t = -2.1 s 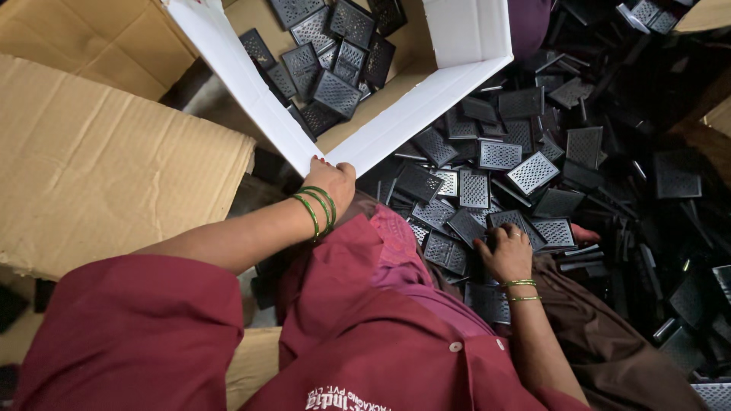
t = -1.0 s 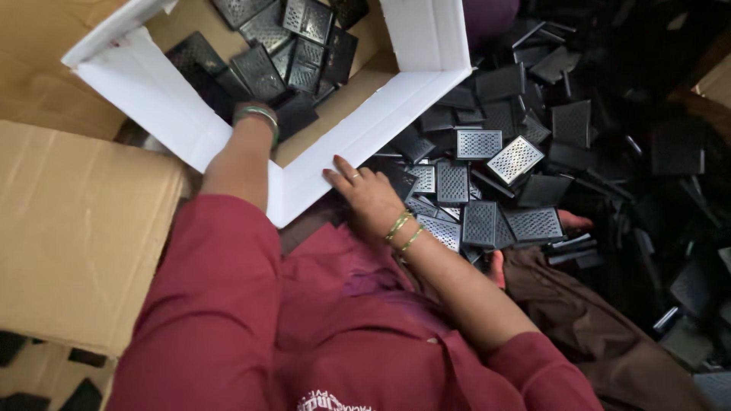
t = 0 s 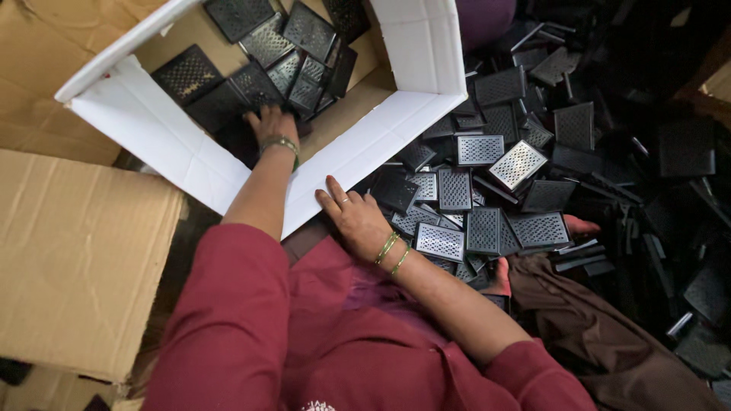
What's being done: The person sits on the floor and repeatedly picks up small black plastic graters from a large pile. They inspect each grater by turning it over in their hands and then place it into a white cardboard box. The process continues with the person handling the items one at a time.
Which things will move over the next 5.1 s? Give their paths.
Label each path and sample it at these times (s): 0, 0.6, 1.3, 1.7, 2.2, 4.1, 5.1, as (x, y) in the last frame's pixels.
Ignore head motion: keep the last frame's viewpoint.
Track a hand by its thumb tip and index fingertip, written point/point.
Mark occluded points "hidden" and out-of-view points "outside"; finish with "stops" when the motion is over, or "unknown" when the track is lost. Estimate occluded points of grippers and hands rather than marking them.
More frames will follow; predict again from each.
white cardboard box: (274, 100) (261, 81) stops
brown cardboard box: (715, 74) (715, 74) (715, 74) (715, 74) (715, 74) outside hidden
handful of black plastic graters: (254, 128) (273, 132) outside hidden hidden hidden hidden
black plastic grater: hidden hidden hidden hidden (435, 305) (403, 261) (410, 252)
left hand: (288, 122)/(287, 119) (285, 135)/(265, 111) (55, 77)/(61, 60) (80, 63)/(85, 47) (275, 46)/(282, 23) (418, 236)/(421, 251) (418, 226)/(424, 247)
right hand: (342, 221)/(320, 190) (356, 216)/(367, 169) (380, 238)/(372, 209) (449, 269)/(441, 253) (422, 306)/(424, 278) outside unknown

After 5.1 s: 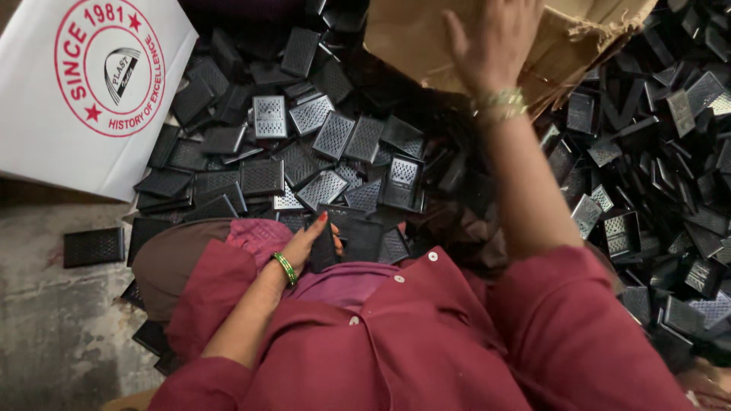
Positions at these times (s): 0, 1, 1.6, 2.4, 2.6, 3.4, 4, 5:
black plastic grater: (323, 242) (357, 224) (368, 226) (374, 235) (375, 233) (354, 220) (339, 237) hidden
left hand: (319, 215)/(335, 232) (347, 210)/(346, 208) (376, 255)/(361, 216) (377, 270)/(367, 221) (379, 267)/(367, 221) (344, 218)/(333, 206) (313, 204)/(315, 219) (375, 260)/(369, 248)

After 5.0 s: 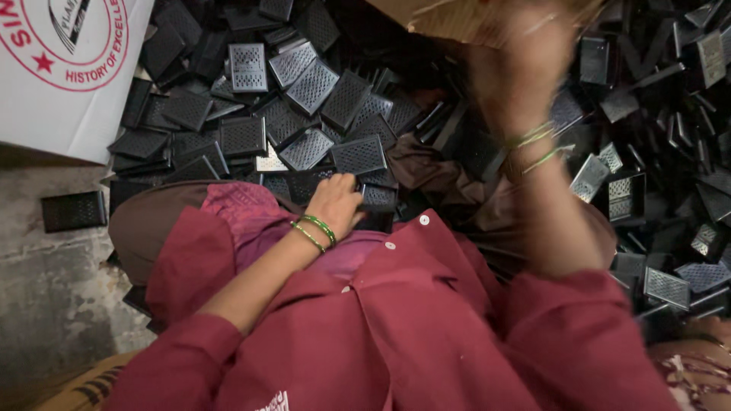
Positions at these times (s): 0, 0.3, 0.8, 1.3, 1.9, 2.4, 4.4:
black plastic grater: (359, 156) (352, 158) (371, 133) (322, 176) (326, 183) (327, 174) hidden
left hand: (362, 218)/(356, 206) (353, 227)/(347, 210) (337, 201)/(330, 171) (326, 210)/(312, 154) (335, 226)/(314, 160) (312, 194)/(313, 173) (333, 212)/(319, 186)
right hand: (448, 75)/(468, 56) (374, 167)/(369, 131) (382, 143)/(386, 103) (340, 204)/(332, 157) (341, 211)/(331, 156) (325, 195)/(336, 153) (429, 42)/(419, 10)

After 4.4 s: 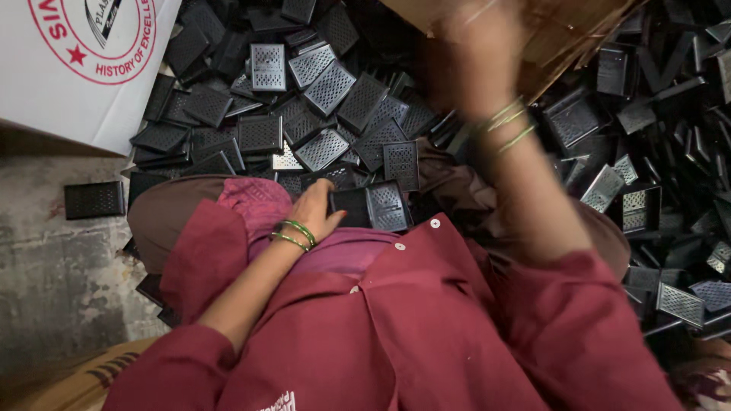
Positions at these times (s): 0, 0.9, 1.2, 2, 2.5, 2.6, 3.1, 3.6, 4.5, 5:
black plastic grater: (349, 207) (309, 168) (329, 221) (319, 184) (299, 171) (298, 171) (321, 173) (321, 173) (318, 180) (314, 168)
left hand: (342, 212)/(329, 186) (288, 159)/(295, 154) (318, 210)/(353, 191) (304, 179)/(309, 153) (326, 181)/(287, 143) (330, 185)/(287, 144) (327, 193)/(301, 153) (330, 200)/(299, 150) (333, 209)/(298, 162) (299, 175)/(300, 162)
right hand: (445, 47)/(437, 15) (413, 148)/(410, 132) (400, 169)/(412, 146) (332, 216)/(323, 179) (334, 191)/(320, 171) (335, 197)/(321, 184) (334, 212)/(321, 162) (336, 219)/(322, 162) (335, 227)/(316, 172) (337, 189)/(334, 139)

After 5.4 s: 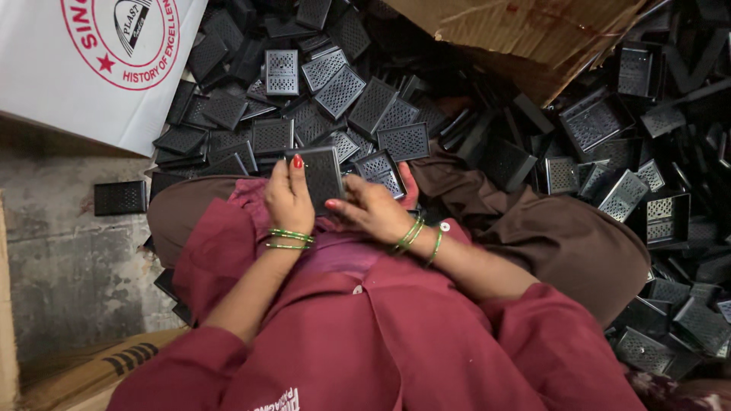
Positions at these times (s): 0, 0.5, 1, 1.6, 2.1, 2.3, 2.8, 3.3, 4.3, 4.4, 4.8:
black plastic grater: (378, 174) (378, 174) (378, 174) (376, 160) (332, 179) (316, 180) (314, 197) (313, 180) (342, 181) stops
left hand: (296, 159)/(297, 170) (355, 182)/(340, 151) (348, 208)/(341, 184) (337, 193)/(331, 176) (296, 157)/(321, 152) (284, 158)/(322, 155) (279, 153)/(319, 153) (269, 160)/(289, 149) (339, 206)/(324, 151) (342, 208)/(325, 151) (343, 212)/(328, 154)

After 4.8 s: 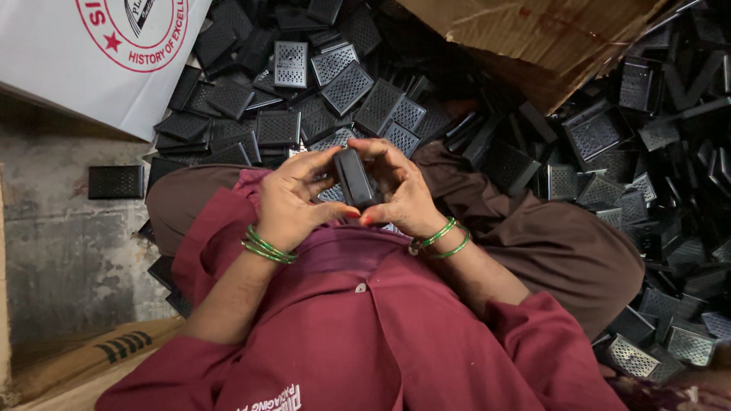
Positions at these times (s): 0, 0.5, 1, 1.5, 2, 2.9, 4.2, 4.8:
black plastic grater: (354, 178) (354, 181) (357, 189) (342, 171) (334, 189) (326, 170) (327, 175) (329, 188)
left hand: (349, 209)/(336, 149) (353, 212)/(338, 150) (354, 223)/(343, 157) (332, 193)/(313, 141) (306, 159)/(301, 146) (318, 183)/(307, 148) (333, 209)/(311, 150) (338, 213)/(318, 175)
right hand: (362, 224)/(353, 144) (361, 235)/(358, 147) (356, 241)/(358, 155) (333, 224)/(344, 143) (342, 216)/(342, 180) (334, 206)/(328, 150) (347, 225)/(332, 160) (342, 230)/(323, 168)

